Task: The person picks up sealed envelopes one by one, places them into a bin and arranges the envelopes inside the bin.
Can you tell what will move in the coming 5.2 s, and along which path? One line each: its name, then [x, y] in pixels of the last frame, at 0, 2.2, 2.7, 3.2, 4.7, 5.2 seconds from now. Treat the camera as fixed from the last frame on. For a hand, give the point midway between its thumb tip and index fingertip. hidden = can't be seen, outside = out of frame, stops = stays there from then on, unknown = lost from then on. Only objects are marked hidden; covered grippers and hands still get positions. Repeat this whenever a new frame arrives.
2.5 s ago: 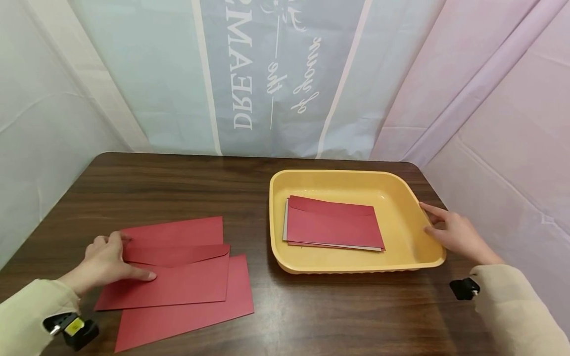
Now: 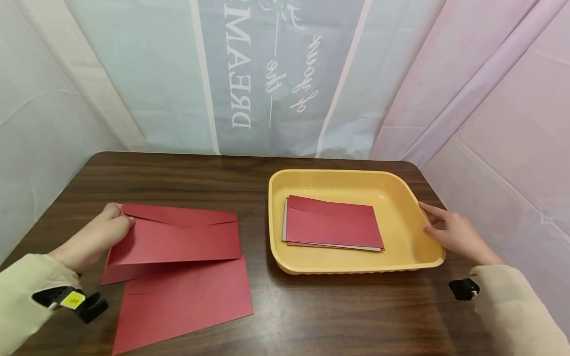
red envelope with long side flap: [176, 235] [207, 184] [234, 193] [264, 206] [330, 215] [334, 216]
left hand: [129, 215] [161, 162] [191, 170] [223, 183] [298, 190] [303, 194]

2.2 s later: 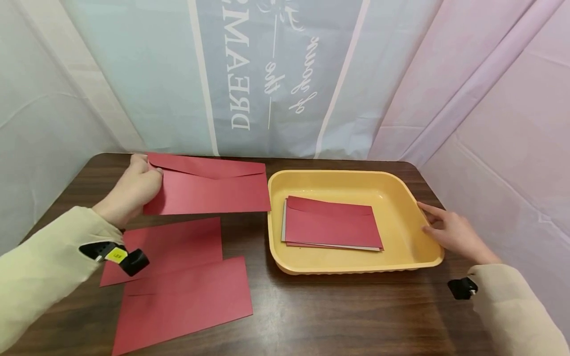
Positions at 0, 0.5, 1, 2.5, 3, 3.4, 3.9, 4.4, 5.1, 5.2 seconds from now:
red envelope with long side flap: [207, 185] [234, 194] [263, 207] [328, 215] [333, 216] [335, 220] [332, 223] stops
left hand: [161, 164] [190, 172] [222, 184] [297, 190] [302, 194] [302, 205] [299, 204] [299, 206] [293, 196] [293, 193]

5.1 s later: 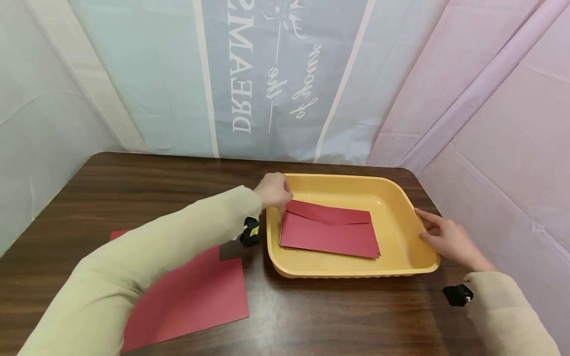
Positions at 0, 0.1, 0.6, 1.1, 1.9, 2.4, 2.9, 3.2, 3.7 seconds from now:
red envelope with short end flap: [207, 255] [207, 255] [207, 255] [207, 255] [207, 255] [207, 255] [162, 250] [162, 250] [164, 239]
left hand: [292, 200] [292, 196] [275, 192] [234, 208] [189, 228] [169, 244] [145, 257] [142, 257] [144, 246]

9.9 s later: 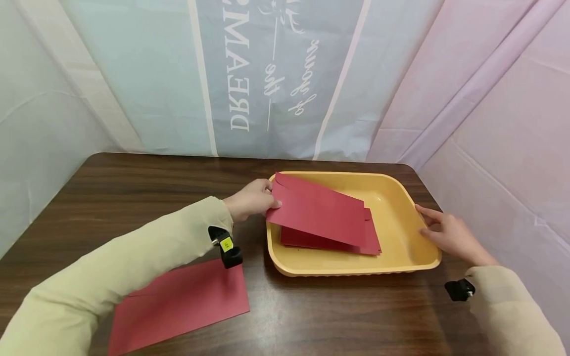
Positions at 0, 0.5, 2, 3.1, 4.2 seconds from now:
red envelope with short end flap: [318, 211] [331, 213] [330, 226] stops
left hand: [283, 203] [302, 206] [297, 211] [299, 210] [226, 220]

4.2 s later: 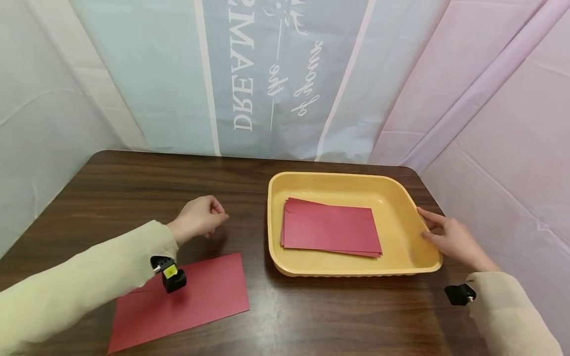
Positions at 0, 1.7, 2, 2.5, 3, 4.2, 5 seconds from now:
red envelope with short end flap: [181, 301] [184, 288] [185, 274] [187, 268] [190, 261] [189, 261] [186, 246]
left hand: [227, 218] [150, 274] [150, 264] [146, 250] [152, 250] [153, 253] [149, 234]

